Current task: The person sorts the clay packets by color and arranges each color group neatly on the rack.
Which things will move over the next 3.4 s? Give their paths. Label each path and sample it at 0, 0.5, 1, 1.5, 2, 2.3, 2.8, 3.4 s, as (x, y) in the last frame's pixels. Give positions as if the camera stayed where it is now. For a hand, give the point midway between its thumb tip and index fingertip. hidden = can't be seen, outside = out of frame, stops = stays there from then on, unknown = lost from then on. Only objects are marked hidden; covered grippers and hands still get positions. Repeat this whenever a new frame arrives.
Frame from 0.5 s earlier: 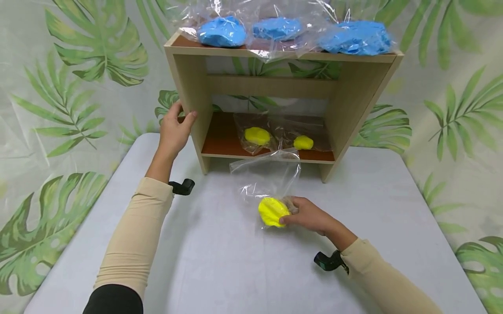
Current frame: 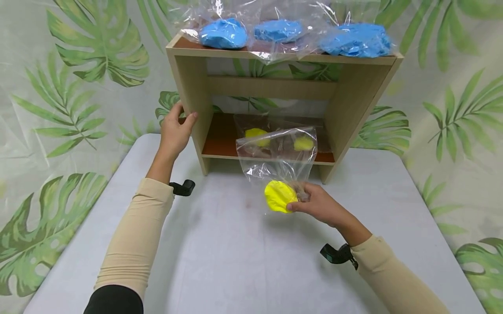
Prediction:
yellow clay in clear plastic bag: (279, 187) (282, 168) (276, 153) (268, 138) (253, 127) (244, 127) (231, 134) hidden
right hand: (288, 198) (292, 177) (288, 159) (279, 142) (267, 127) (258, 126) (243, 135) unknown

